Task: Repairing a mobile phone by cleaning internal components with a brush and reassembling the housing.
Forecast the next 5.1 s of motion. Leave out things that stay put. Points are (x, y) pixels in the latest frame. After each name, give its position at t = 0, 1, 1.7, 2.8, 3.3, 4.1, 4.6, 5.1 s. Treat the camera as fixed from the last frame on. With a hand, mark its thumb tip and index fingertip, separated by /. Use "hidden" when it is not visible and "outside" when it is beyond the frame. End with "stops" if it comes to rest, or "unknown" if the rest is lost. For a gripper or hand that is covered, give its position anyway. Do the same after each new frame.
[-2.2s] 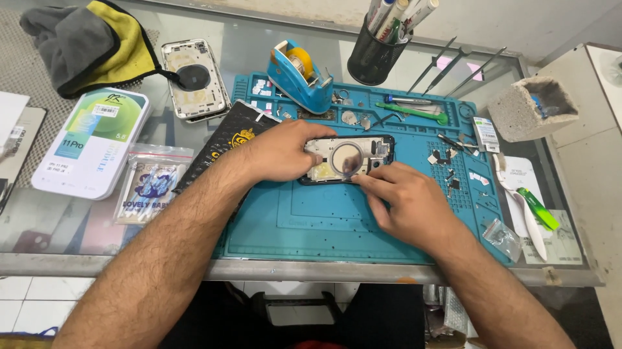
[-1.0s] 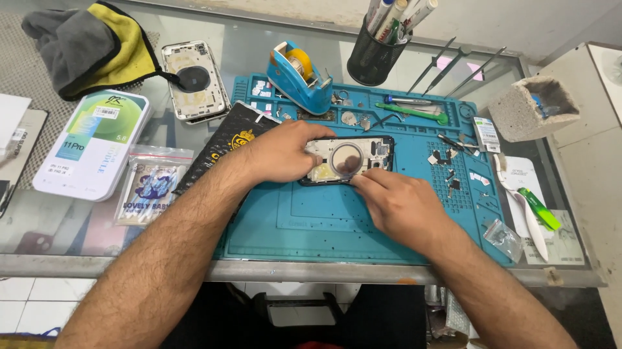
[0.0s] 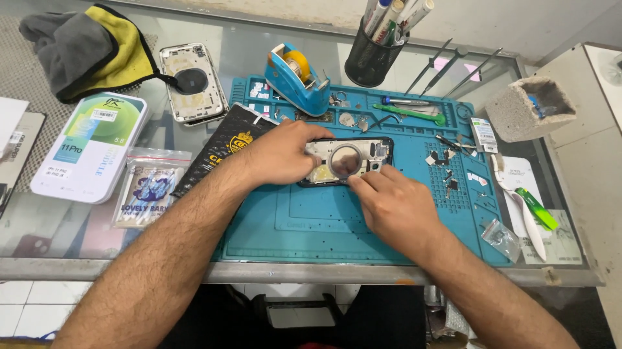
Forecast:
right hand: (362, 189)/(355, 185) (364, 192)/(350, 185) (364, 193)/(343, 185) (362, 192)/(342, 185) (368, 187)/(350, 182) stops

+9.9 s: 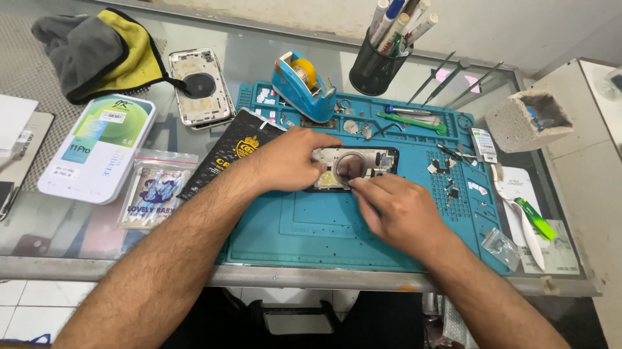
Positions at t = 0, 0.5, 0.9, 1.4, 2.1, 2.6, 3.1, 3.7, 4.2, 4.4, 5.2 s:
right hand: (360, 191)/(351, 185) (357, 196)/(347, 190) (361, 199)/(349, 192) (364, 194)/(358, 190) (374, 189)/(360, 177) (378, 199)/(363, 187) (380, 200)/(360, 195) (372, 205)/(349, 195) (373, 203)/(351, 195) (370, 204)/(348, 195) (362, 202)/(346, 187)

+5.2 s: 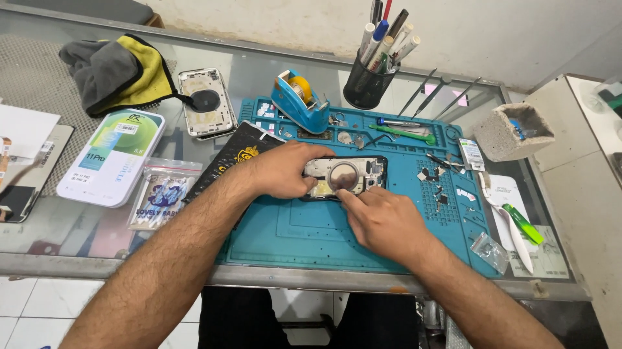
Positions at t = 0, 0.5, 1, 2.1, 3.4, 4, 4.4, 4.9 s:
black-framed phone housing: (342, 177) (341, 177) (343, 179) (346, 169) (351, 155) stops
white toothbrush: (508, 220) (508, 220) (508, 220) (490, 195) (387, 208) (375, 215) (388, 211) (380, 215)
left hand: (315, 179)/(333, 151) (317, 179)/(336, 155) (316, 178)/(337, 155) (326, 158)/(335, 154) (329, 153)/(349, 140) (327, 146)/(341, 137) stops
right hand: (354, 207)/(339, 193) (357, 194)/(345, 189) (372, 189)/(365, 188) (483, 205)/(492, 194) (391, 225)/(386, 210) (381, 240)/(377, 211) (393, 237)/(388, 212) (377, 233)/(383, 204)

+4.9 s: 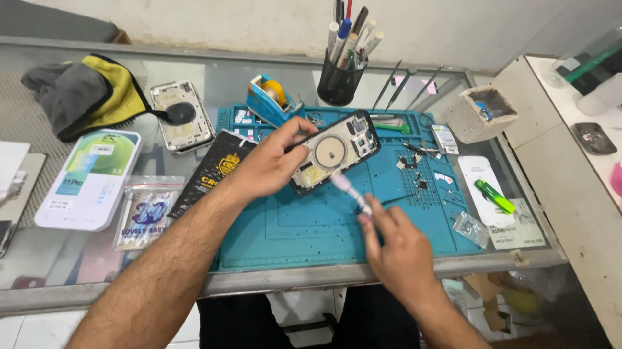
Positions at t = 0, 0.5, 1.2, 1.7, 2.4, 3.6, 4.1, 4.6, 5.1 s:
black-framed phone housing: (331, 151) (332, 152) (331, 150) (328, 165) (322, 173) (318, 176) stops
white toothbrush: (365, 207) (385, 189) (347, 219) (500, 204) (480, 190) hidden hidden hidden hidden
small clear bag of parts: (471, 229) (471, 229) (471, 229) (471, 229) (480, 218) (423, 162) (387, 150) (385, 143) (399, 156)
left hand: (307, 146)/(319, 136) (308, 149)/(320, 139) (307, 146)/(318, 135) (307, 152)/(320, 148) (303, 158)/(319, 158) (299, 164)/(315, 161) (300, 167)/(312, 160) (301, 169)/(312, 160) (304, 171)/(312, 160)
right hand: (364, 223)/(367, 195) (385, 208)/(385, 185) (350, 232)/(346, 207) (500, 208)/(502, 204) (484, 214)/(475, 198) (426, 152)/(423, 144) (390, 142)/(387, 133) (387, 135)/(382, 128) (405, 146)/(411, 138)

